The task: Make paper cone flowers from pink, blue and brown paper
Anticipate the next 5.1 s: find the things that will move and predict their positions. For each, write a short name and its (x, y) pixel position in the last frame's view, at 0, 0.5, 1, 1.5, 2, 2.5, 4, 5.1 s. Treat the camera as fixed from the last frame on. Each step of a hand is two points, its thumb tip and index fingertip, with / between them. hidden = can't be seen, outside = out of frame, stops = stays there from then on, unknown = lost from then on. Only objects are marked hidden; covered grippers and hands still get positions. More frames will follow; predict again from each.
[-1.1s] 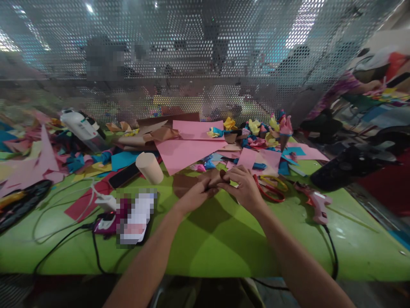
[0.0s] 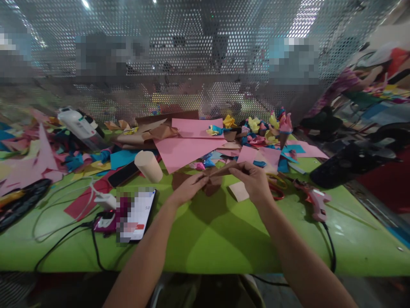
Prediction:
left hand: (209, 178)/(211, 180) (210, 178)/(208, 185) (208, 181)/(209, 185) (211, 182)/(216, 168) (212, 190)/(215, 188) (213, 189)/(213, 188) (205, 171)/(198, 172) (210, 175)/(203, 178)
right hand: (228, 168)/(231, 172) (226, 170)/(230, 175) (226, 171)/(228, 174) (220, 183)/(222, 187) (212, 193)/(215, 194) (215, 189)/(211, 181) (219, 178)/(221, 166) (222, 175)/(220, 171)

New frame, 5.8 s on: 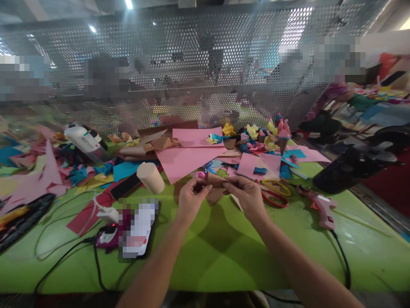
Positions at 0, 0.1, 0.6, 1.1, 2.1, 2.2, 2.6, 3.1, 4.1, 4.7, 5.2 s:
brown paper cone: (215, 184) (214, 184) (214, 184) (215, 183) (212, 179) (212, 178) (211, 178) (211, 178) (212, 179) (212, 177) (210, 176)
left hand: (212, 185)/(207, 188) (211, 185)/(207, 188) (211, 185)/(207, 187) (213, 185)/(209, 187) (205, 181)/(200, 181) (204, 180)/(200, 180) (204, 180)/(200, 180) (204, 179)/(199, 179) (206, 181)/(203, 180) stops
right hand: (222, 184)/(222, 182) (222, 185)/(222, 182) (222, 185)/(221, 179) (227, 180)/(227, 181) (229, 177)/(229, 179) (227, 180)/(227, 179) (226, 182)/(226, 178) (225, 183)/(226, 177) (229, 177)/(227, 182) (234, 174)/(231, 176) (325, 190)/(323, 189)

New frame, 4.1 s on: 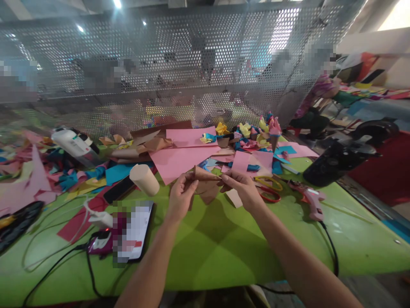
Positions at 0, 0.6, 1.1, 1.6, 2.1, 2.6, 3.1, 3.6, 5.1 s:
pink hot glue gun: (313, 203) (313, 203) (313, 203) (320, 198) (331, 204) (258, 198) (253, 193) (254, 193) (267, 194)
left hand: (200, 181)/(197, 179) (197, 181)/(195, 181) (197, 180)/(197, 179) (198, 179)/(197, 179) (201, 183)/(201, 184) (201, 186)/(204, 188) (203, 189)/(207, 189) stops
right hand: (222, 175)/(220, 180) (226, 172)/(224, 175) (312, 184)/(311, 182) (313, 202)/(317, 203) (314, 210)/(310, 198) (255, 201)/(255, 207) (247, 201)/(248, 203) (249, 201)/(254, 209) (258, 199)/(273, 212)

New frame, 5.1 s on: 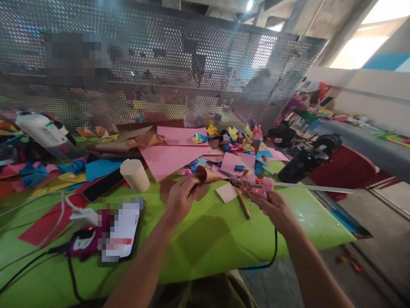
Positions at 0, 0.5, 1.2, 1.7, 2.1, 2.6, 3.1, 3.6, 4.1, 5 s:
pink hot glue gun: (258, 186) (257, 187) (255, 187) (249, 190) (249, 191) (250, 190) (252, 190) (253, 190) (252, 189) (266, 184)
right hand: (247, 193)/(258, 205) (246, 194)/(250, 202) (246, 195)/(252, 206) (238, 200)/(248, 210) (237, 200)/(248, 210) (237, 200)/(244, 209) (240, 200)/(252, 211) (242, 200)/(252, 211) (241, 198)/(251, 209) (256, 190)/(257, 199)

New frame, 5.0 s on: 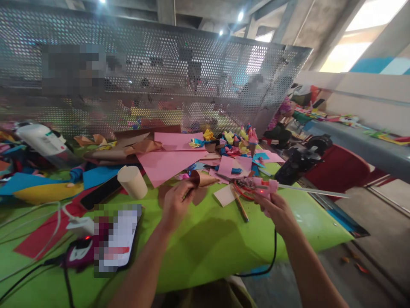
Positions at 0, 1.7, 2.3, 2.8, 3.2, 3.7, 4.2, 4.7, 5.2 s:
brown paper cone: (201, 180) (206, 182) (208, 183) (208, 185) (206, 187) (203, 185) (203, 185) (204, 185) (206, 187)
pink hot glue gun: (262, 187) (283, 198) stops
left hand: (192, 189)/(197, 190) (200, 186)/(197, 188) (207, 189)/(200, 190) (209, 191)/(203, 192) (209, 193)/(210, 189) (203, 189)/(201, 187) (203, 189)/(202, 188) (203, 189)/(203, 189) (207, 191)/(208, 192)
right hand: (252, 193)/(254, 201) (218, 192)/(217, 181) (220, 190)/(220, 184) (220, 189)/(220, 187) (219, 190)/(219, 189) (216, 193)/(217, 186) (219, 190)/(218, 189) (221, 188)/(220, 191) (215, 193)/(216, 193)

